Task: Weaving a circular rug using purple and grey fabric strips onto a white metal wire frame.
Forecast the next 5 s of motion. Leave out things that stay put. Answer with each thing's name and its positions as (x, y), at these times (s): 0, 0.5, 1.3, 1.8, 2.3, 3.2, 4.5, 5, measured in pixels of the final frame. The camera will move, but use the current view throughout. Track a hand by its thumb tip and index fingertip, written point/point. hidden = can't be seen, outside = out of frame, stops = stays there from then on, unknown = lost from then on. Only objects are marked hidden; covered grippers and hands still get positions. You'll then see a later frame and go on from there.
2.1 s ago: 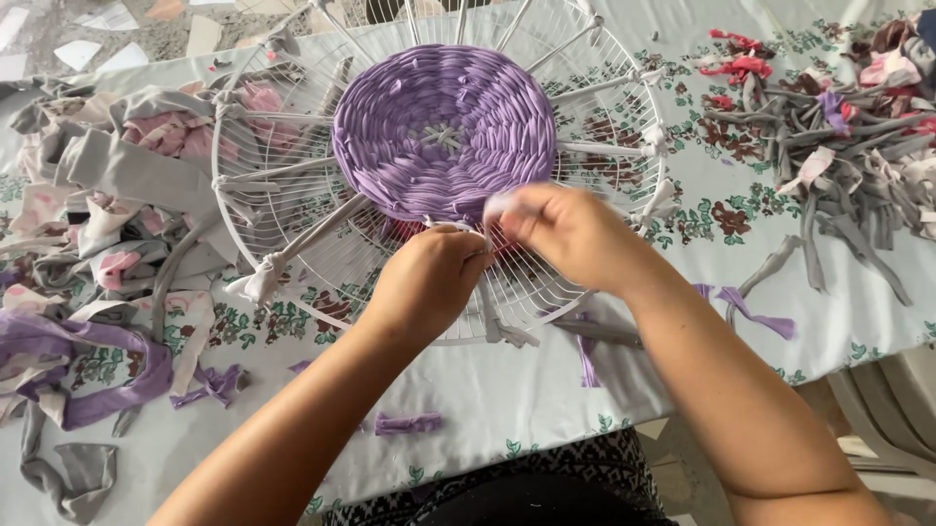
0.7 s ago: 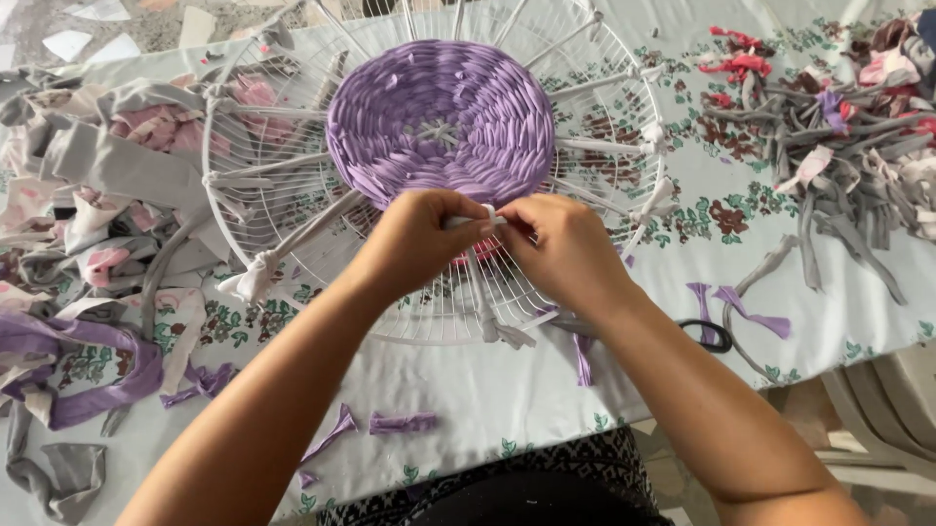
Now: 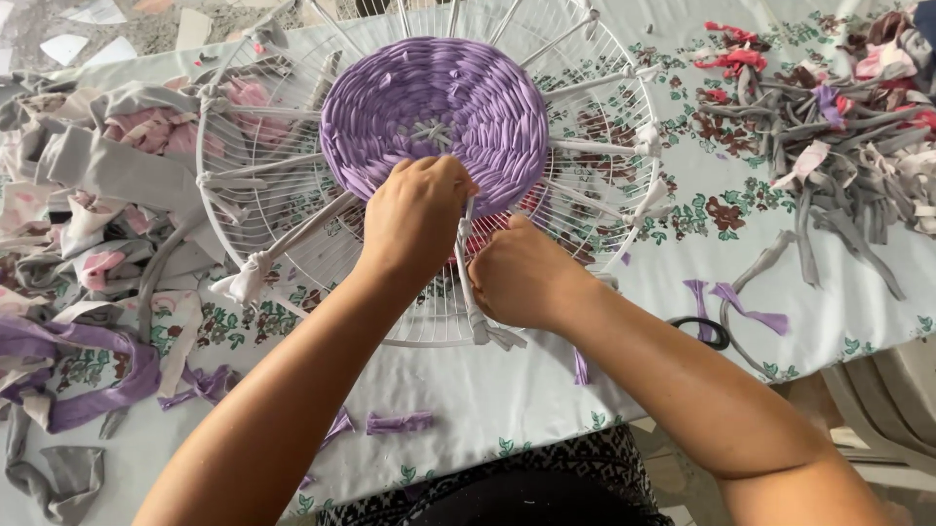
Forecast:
light grey fabric strip: (467, 226) (454, 205) (449, 234) (452, 235) (455, 250) (389, 265) stops
left hand: (471, 188)/(460, 189) (415, 188)/(410, 171) (436, 242)/(437, 233) (443, 237)/(437, 233) (433, 242)/(440, 220) (477, 326)/(482, 275) (478, 340)/(482, 325) (484, 344)/(475, 292)
right hand: (476, 289)/(496, 290) (506, 231)/(501, 223) (461, 236)/(468, 240) (471, 244)/(478, 231) (463, 298)/(493, 302) (514, 343)/(522, 342) (546, 334)/(535, 320) (500, 344)/(509, 347)

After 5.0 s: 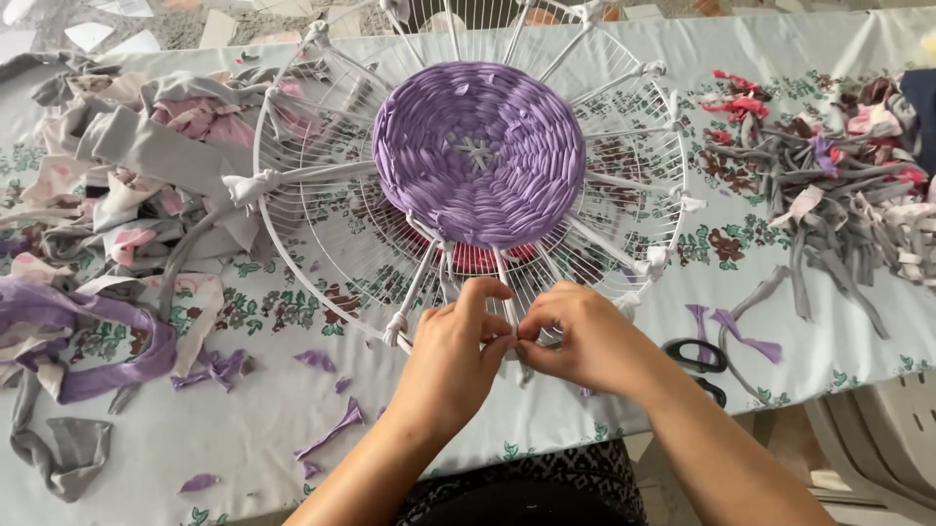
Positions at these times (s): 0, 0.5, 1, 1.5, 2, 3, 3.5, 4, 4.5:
light grey fabric strip: (510, 314) (521, 308) (530, 308) (538, 310) (548, 317) (544, 304) (548, 302) (551, 309) (550, 310)
left hand: (509, 345)/(505, 295) (500, 341)/(504, 330) (514, 369)/(507, 344) (494, 346)/(512, 330) (504, 348)/(514, 347) (500, 347)/(527, 333) (498, 348)/(526, 335) stops
right hand: (524, 347)/(532, 350) (523, 327)/(526, 332) (530, 354)/(521, 336) (538, 343)/(528, 330) (538, 343)/(533, 329) (547, 317)/(540, 304) (550, 322)/(544, 316) (556, 302)/(547, 310) (548, 305)/(549, 309)

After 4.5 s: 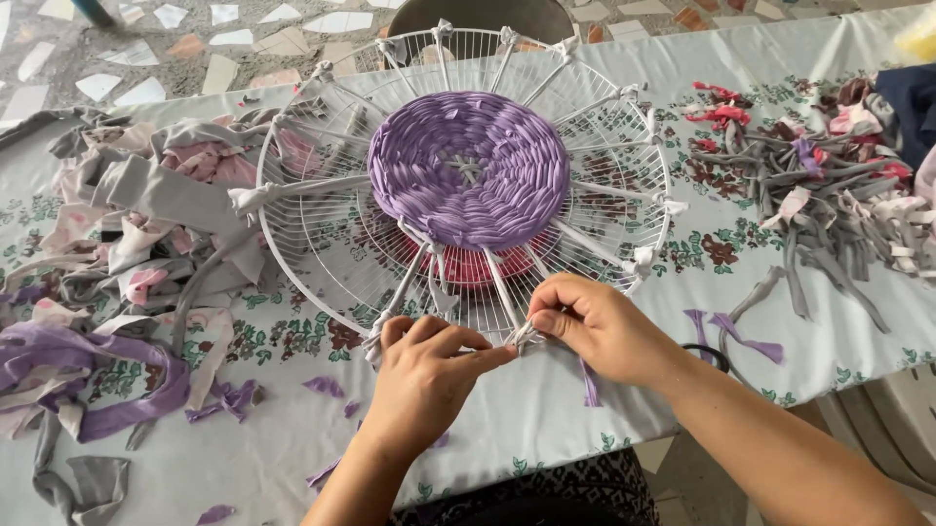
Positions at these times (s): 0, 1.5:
light grey fabric strip: (516, 324) (481, 304)
left hand: (482, 362)/(510, 352) (480, 303)/(503, 307)
right hand: (534, 320)/(536, 323) (530, 359)/(533, 337)

